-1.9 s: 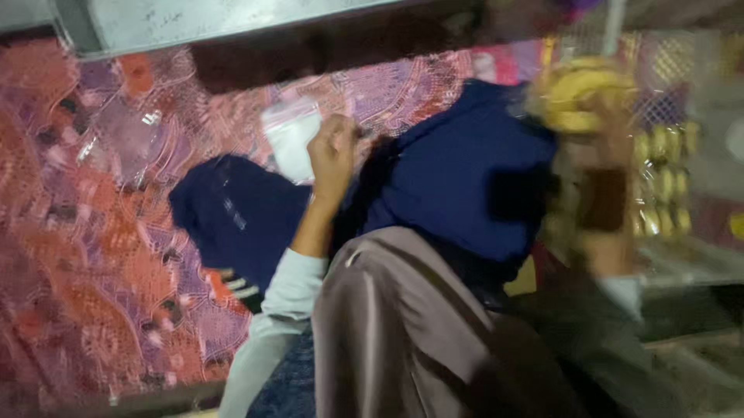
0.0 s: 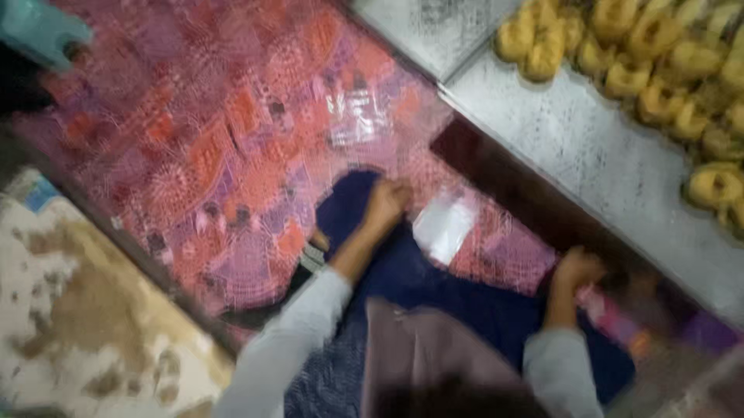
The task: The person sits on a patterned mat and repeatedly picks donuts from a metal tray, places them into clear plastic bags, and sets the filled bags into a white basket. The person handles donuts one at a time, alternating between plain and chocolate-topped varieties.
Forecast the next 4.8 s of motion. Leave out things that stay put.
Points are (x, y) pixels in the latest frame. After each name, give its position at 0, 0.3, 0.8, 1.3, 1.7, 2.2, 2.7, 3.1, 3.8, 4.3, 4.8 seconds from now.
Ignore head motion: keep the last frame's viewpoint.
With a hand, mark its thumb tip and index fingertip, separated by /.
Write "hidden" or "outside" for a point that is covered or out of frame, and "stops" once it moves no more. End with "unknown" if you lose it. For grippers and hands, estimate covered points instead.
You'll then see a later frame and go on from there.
clear plastic bag: hidden (437, 212) (461, 208) (460, 217) (464, 234) (474, 241) (479, 205) (474, 201) (480, 207) (489, 208) (478, 209)
left hand: (411, 201)/(414, 202) (430, 210)/(430, 209) (455, 220)/(442, 199) (444, 210)/(443, 202) (456, 234)/(444, 197) (468, 234)/(464, 231) (482, 240)/(487, 232) (488, 248)/(481, 224) (469, 188)/(473, 197) (473, 209)/(474, 217) (482, 220)/(471, 202)
right hand: (557, 242)/(556, 251) (492, 240)/(503, 220) (486, 207)/(486, 199) (494, 229)/(529, 192) (484, 243)/(483, 235) (491, 246)/(488, 239) (486, 240)/(490, 214) (495, 226)/(494, 203) (475, 217)/(472, 209) (485, 220)/(483, 210) (482, 219)/(500, 189)

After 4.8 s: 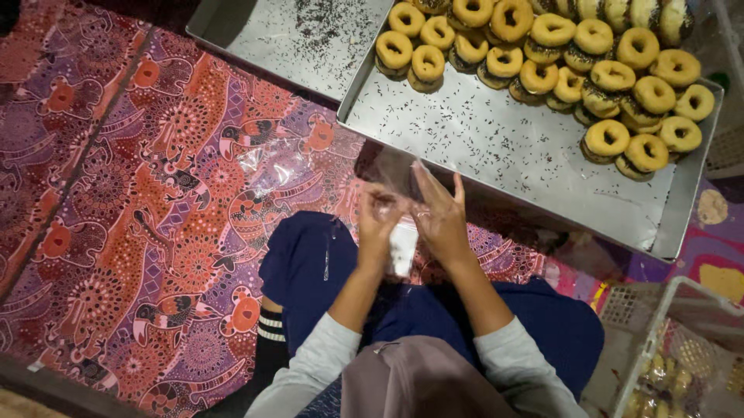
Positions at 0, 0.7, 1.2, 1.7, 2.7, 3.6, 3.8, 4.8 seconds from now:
chocolate sprinkle donut: (428, 64) (420, 55) (388, 125) (365, 172) (304, 272) (305, 253) (308, 254) (324, 260)
clear plastic bag: (398, 192) (349, 147) (345, 147) (362, 172) (310, 270) (309, 250) (312, 251) (323, 253)
left hand: (405, 202)/(390, 186) (315, 128)/(321, 127) (308, 142)/(323, 135) (354, 189)/(331, 169) (298, 245)/(304, 241) (302, 240)/(309, 233) (308, 244)/(311, 236) (296, 250)/(298, 241)
right hand: (404, 201)/(411, 165) (419, 65)/(438, 55) (395, 153)/(422, 114) (366, 187)/(391, 154) (317, 260)/(305, 249) (323, 249)/(313, 232) (317, 251)/(299, 232) (330, 256)/(324, 241)

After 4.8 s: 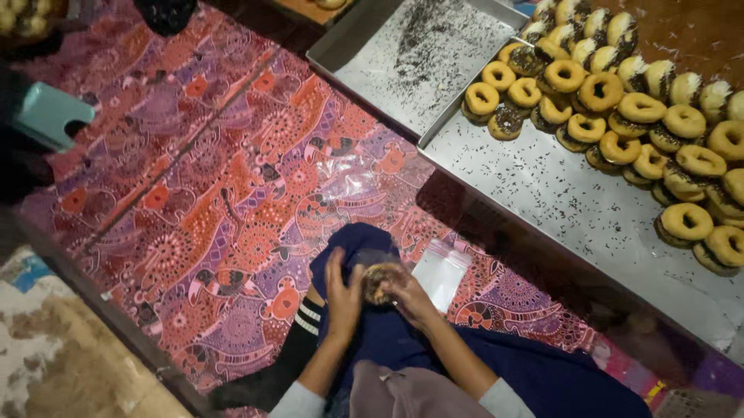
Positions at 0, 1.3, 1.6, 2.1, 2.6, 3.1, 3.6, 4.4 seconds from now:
chocolate sprinkle donut: (380, 284) (474, 293) (478, 294) (483, 297) (488, 300) stops
clear plastic bag: (379, 279) (474, 293) (478, 294) (483, 297) (488, 300) stops
clear plastic bag: hidden hidden hidden hidden hidden hidden (453, 242) (433, 264)
left hand: (358, 268)/(360, 260) (436, 264)/(439, 244) (439, 262)/(441, 261) (445, 238)/(440, 233) (430, 258)/(435, 254) (438, 256)/(439, 253) (441, 251)/(442, 246) (429, 234)/(424, 228)
right hand: (383, 283)/(379, 268) (479, 278)/(485, 277) (480, 261)/(496, 250) (446, 248)/(443, 243) (522, 280)/(530, 267) (465, 258)/(468, 247) (470, 254)/(470, 245) (441, 240)/(440, 225)

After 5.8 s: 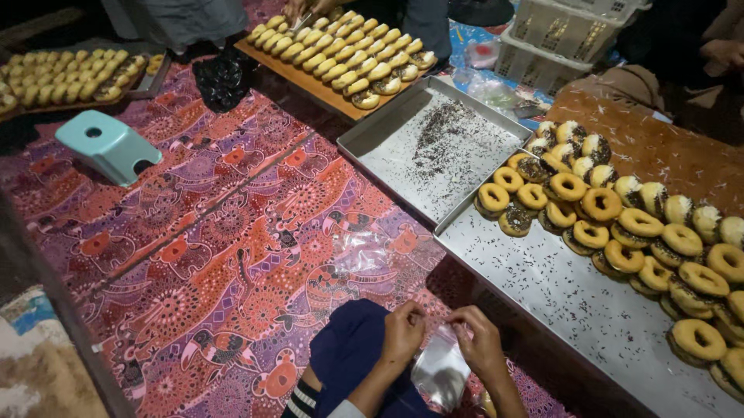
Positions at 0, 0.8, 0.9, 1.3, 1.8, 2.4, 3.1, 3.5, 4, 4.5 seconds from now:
chocolate sprinkle donut: (516, 219) (516, 219) (516, 219) (516, 219) (508, 230) (468, 287) (373, 390) (377, 392) (400, 374) (389, 395)
clear plastic bag: (439, 354) (449, 318) (448, 314) (434, 302) (419, 261) (451, 286) (378, 392) (379, 397) (399, 379) (388, 391)
left hand: (421, 316)/(423, 314) (446, 328)/(433, 290) (439, 315)/(432, 286) (408, 268)/(414, 268) (392, 242)/(411, 237) (471, 330)/(450, 286) (366, 360)/(371, 363) (371, 367)/(375, 364) (372, 364)/(368, 350) (369, 368)/(375, 368)
right hand: (454, 327)/(451, 318) (443, 323)/(454, 292) (439, 326)/(450, 295) (489, 289)/(487, 288) (494, 250)/(514, 241) (455, 304)/(482, 282) (388, 378)/(389, 376) (378, 374)/(372, 351) (398, 393)/(404, 362) (413, 364)/(391, 359)

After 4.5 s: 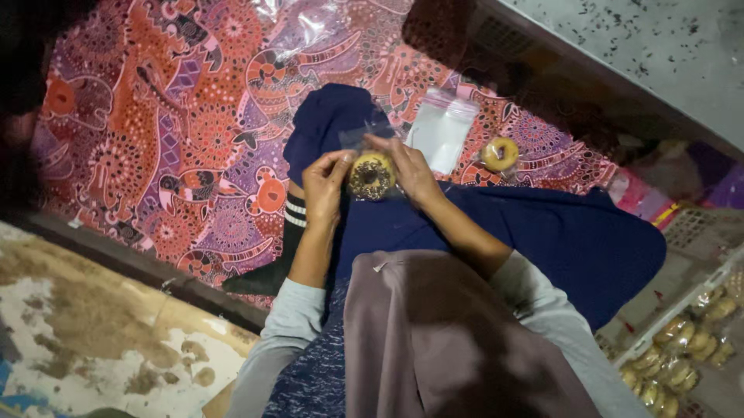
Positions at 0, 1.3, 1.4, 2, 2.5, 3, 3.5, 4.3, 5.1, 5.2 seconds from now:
chocolate sprinkle donut: (371, 175) (515, 149) stops
chocolate sprinkle donut: hidden hidden hidden hidden outside outside outside (370, 140) (362, 192) (365, 191)
clear plastic bag: (371, 168) (513, 150) stops
clear plastic bag: hidden (463, 101) (453, 98) (440, 22) outside outside (429, 1) (371, 138) (369, 185) (372, 186)
left hand: (343, 153)/(349, 150) (453, 119)/(457, 110) (453, 107)/(440, 81) (429, 59)/(408, 15) outside outside (408, 61)/(385, 30) (340, 131)/(345, 126) (342, 146)/(347, 145) (342, 148)/(353, 146)
right hand: (391, 135)/(365, 134) (469, 105)/(481, 93) (464, 98)/(466, 93) (438, 76)/(446, 25) outside (403, 5)/outside (417, 48)/outside (379, 159)/(390, 106) (357, 161)/(343, 142) (359, 158)/(341, 132)

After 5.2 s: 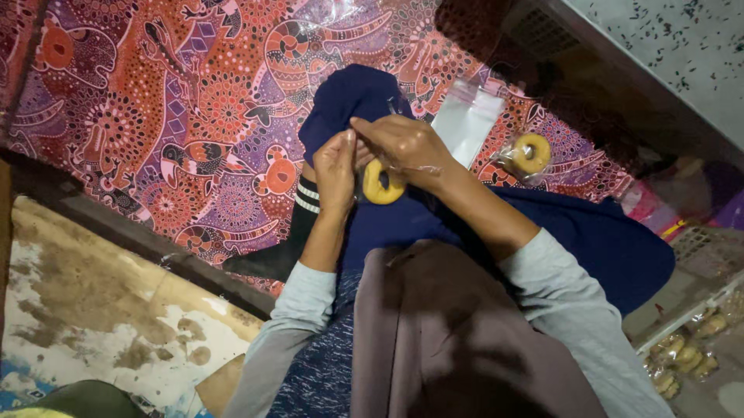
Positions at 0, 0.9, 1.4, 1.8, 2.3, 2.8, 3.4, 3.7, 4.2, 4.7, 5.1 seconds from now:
chocolate sprinkle donut: hidden hidden hidden hidden hidden hidden (520, 146) (521, 127) outside hidden hidden
chocolate sprinkle donut: (530, 152) (530, 152) (530, 152) (530, 152) (530, 152) (530, 152) (523, 144) (526, 128) outside hidden hidden
chocolate sprinkle donut: (382, 181) (385, 178) (388, 177) (382, 161) (359, 105) (386, 131) (523, 141) (521, 127) outside hidden hidden
clear plastic bag: hidden hidden hidden hidden hidden hidden (520, 146) (521, 127) outside hidden hidden
clear plastic bag: (527, 154) (527, 154) (527, 154) (527, 154) (527, 154) (527, 154) (524, 144) (527, 129) outside hidden hidden
clear plastic bag: (382, 178) (383, 161) (388, 173) (384, 154) (361, 106) (386, 131) (523, 141) (521, 127) outside hidden hidden
left hand: (353, 136)/(364, 136) (342, 157)/(337, 138) (370, 157)/(374, 156) (358, 141)/(362, 135) (332, 136)/(339, 148) (372, 142)/(367, 156) (521, 130)/(505, 129) (514, 115)/(514, 113) (613, 218)/(619, 205) (550, 169)/(548, 165) (689, 218)/(690, 213)
right hand: (372, 147)/(357, 119) (392, 170)/(384, 148) (414, 140)/(398, 140) (418, 117)/(399, 122) (414, 119)/(409, 125) (445, 179)/(453, 156) (537, 138)/(546, 138) (544, 130)/(544, 126) outside (733, 314)/outside outside

